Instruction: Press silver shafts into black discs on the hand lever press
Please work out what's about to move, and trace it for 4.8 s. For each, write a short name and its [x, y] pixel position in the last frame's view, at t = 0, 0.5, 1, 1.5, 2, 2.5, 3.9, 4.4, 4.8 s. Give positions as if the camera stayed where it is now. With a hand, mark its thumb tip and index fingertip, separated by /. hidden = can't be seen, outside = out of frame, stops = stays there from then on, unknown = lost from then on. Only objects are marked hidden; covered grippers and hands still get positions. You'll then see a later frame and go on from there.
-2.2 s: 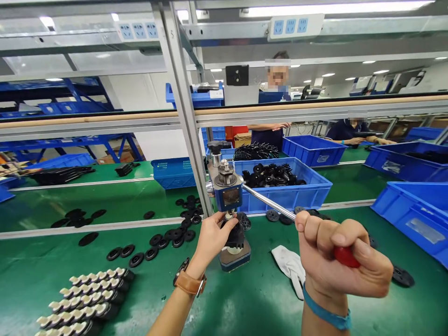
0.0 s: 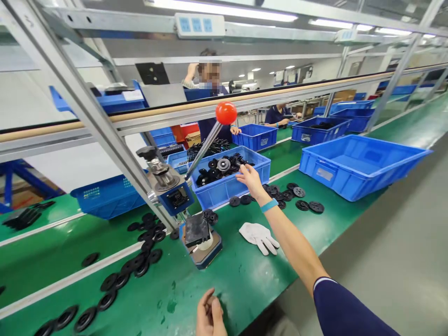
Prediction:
white glove: [259, 236] [259, 236] [259, 236] [259, 236] [258, 243] [226, 295] [237, 278] [232, 274] [229, 270]
black perforated disc: hidden hidden [280, 188] [234, 299] [218, 295] hidden [219, 290] [230, 285] [229, 279]
right hand: [241, 165]/[240, 167] [284, 179]/[289, 177] [273, 192]/[281, 178] [231, 331]/[217, 290] [250, 237]/[247, 239] [217, 319]/[207, 293] [245, 282]/[234, 284] [232, 283]/[226, 282] [234, 283]/[226, 282]

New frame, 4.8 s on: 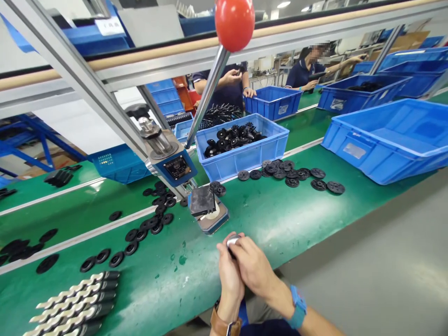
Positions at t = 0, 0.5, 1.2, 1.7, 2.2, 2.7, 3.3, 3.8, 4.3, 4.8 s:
white glove: [232, 241] [240, 235] [282, 189] [275, 181] [270, 263] [247, 258] [249, 250] [210, 257] [217, 262] [219, 269]
black perforated disc: [232, 249] [236, 245] [246, 207] [251, 210] stops
black perforated disc: hidden hidden [269, 166] [259, 179] [227, 257] [217, 259] [217, 264] [215, 262] [214, 260] [214, 265]
left hand: [219, 243]/[234, 238] [221, 240]/[235, 236] [252, 209]/[247, 200] [232, 221]/[234, 215] [214, 246]/[235, 244] [209, 244]/[224, 252] [198, 252]/[225, 249] [197, 250]/[218, 247] [204, 253]/[222, 251] [204, 254]/[223, 253]
right hand: [236, 253]/[229, 251] [239, 250]/[233, 251] [268, 170]/[272, 168] [257, 187]/[260, 175] [234, 272]/[224, 245] [219, 253]/[213, 259] [257, 217]/[252, 222] [220, 278]/[203, 266] [229, 284]/[208, 272] [237, 288]/[212, 275]

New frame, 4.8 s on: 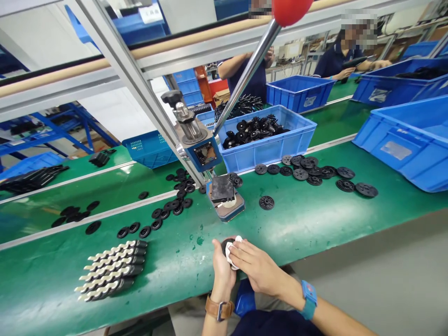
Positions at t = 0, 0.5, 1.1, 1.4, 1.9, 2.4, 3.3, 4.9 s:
white glove: [232, 252] [235, 249] [230, 238] [245, 256] [251, 252] [308, 189] hidden [224, 244]
black perforated disc: [227, 247] [231, 248] [230, 249] [230, 250] [231, 243] [260, 202] [254, 203] [254, 203]
left hand: [218, 237]/[236, 238] [218, 237]/[236, 239] [219, 235]/[237, 233] [215, 234]/[234, 239] [213, 232]/[232, 235] [271, 204]/[263, 195] [251, 233]/[245, 226] [213, 245]/[226, 243]
right hand: [248, 272]/[225, 256] [247, 267]/[227, 252] [238, 260]/[222, 243] [257, 260]/[237, 257] [256, 264]/[241, 266] [314, 176]/[308, 175] unknown

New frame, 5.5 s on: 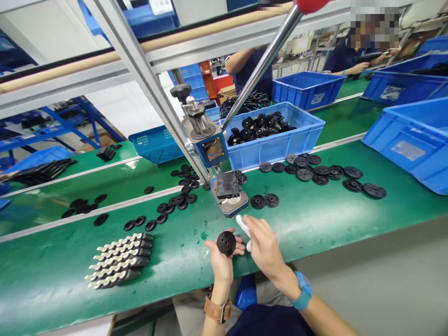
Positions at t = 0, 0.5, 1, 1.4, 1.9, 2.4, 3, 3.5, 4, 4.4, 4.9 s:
white glove: [244, 230] [241, 248] [239, 237] [241, 250] [248, 241] [258, 241] [302, 195] [284, 176] [279, 229] [278, 211] [289, 198]
black perforated disc: hidden hidden hidden hidden hidden hidden hidden [277, 166] [251, 227] [264, 193] [255, 182]
left hand: [207, 236]/[232, 231] [207, 238]/[228, 234] [210, 234]/[226, 231] [212, 233]/[230, 230] [217, 230]/[231, 228] [232, 230]/[247, 233] [244, 189]/[253, 191] [241, 220]/[246, 222] [238, 219]/[253, 213] [238, 220]/[249, 219] [239, 226]/[247, 227]
right hand: [251, 230]/[239, 216] [236, 261]/[221, 246] [236, 260]/[221, 241] [238, 265]/[221, 248] [243, 263]/[227, 246] [254, 265]/[234, 247] [302, 179]/[299, 178] [274, 167]/[277, 162] [252, 241]/[247, 214] [261, 202]/[267, 186] unknown

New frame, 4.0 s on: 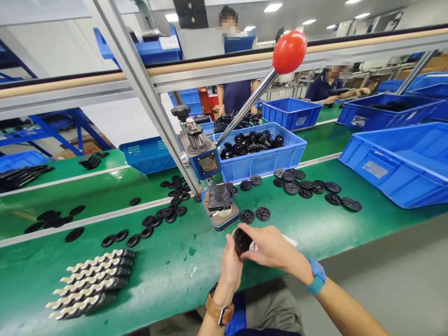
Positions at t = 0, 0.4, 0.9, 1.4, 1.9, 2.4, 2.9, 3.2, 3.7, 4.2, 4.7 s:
white glove: [270, 243] [269, 225] [278, 212] [287, 200] [268, 268] [255, 279] [254, 257] [237, 248] [233, 246] [231, 253] [230, 253]
black perforated disc: [242, 241] [254, 207] [247, 195] stops
black perforated disc: hidden hidden hidden [276, 187] [249, 244] [235, 251] [230, 251] [229, 252] [227, 255] [225, 255] [227, 259]
left hand: [229, 232]/[244, 226] [230, 233]/[241, 232] [230, 240]/[238, 242] [232, 238]/[235, 237] [244, 240]/[246, 237] [226, 245]/[236, 240] [220, 244]/[231, 238] [221, 246]/[231, 243] [220, 247]/[233, 245] stops
right hand: [243, 256]/[238, 227] [252, 215]/[258, 199] unknown

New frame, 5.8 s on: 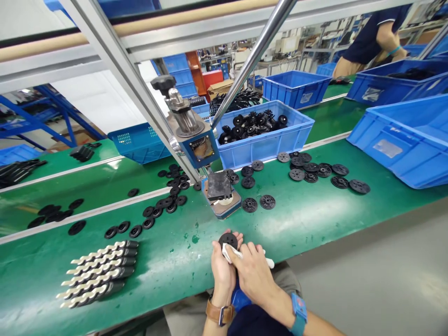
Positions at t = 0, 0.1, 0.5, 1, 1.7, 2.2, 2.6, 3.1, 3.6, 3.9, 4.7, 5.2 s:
white glove: [236, 254] [236, 247] [238, 241] [232, 241] [232, 256] [284, 229] [286, 203] [272, 202] [274, 203] [271, 224] [268, 279] [239, 263]
black perforated disc: [267, 202] [267, 202] [267, 202] [267, 202] [267, 202] [267, 202] [267, 202] [265, 202] [268, 206] [264, 234] [251, 288] [239, 271]
black perforated disc: [228, 244] [229, 242] [227, 244] [227, 244] [226, 242] [253, 197] [257, 194] [262, 190] stops
left hand: [215, 236]/[229, 231] [216, 236]/[230, 231] [215, 236]/[228, 232] [218, 236]/[230, 232] [212, 235]/[227, 231] [257, 198]/[253, 185] [264, 202]/[260, 188] [263, 205]/[268, 187] [266, 207]/[271, 192] [266, 235]/[265, 231] [240, 274]/[255, 272] [231, 258]/[244, 251]
right hand: [236, 258]/[224, 243] [237, 254]/[225, 239] [243, 246]/[232, 232] [234, 248]/[226, 237] [236, 260]/[225, 252] [285, 220]/[279, 214] [286, 196]/[280, 192] [269, 203]/[263, 198] [273, 205]/[269, 202] [272, 228]/[267, 225] [262, 268]/[254, 270] [241, 272]/[233, 269]

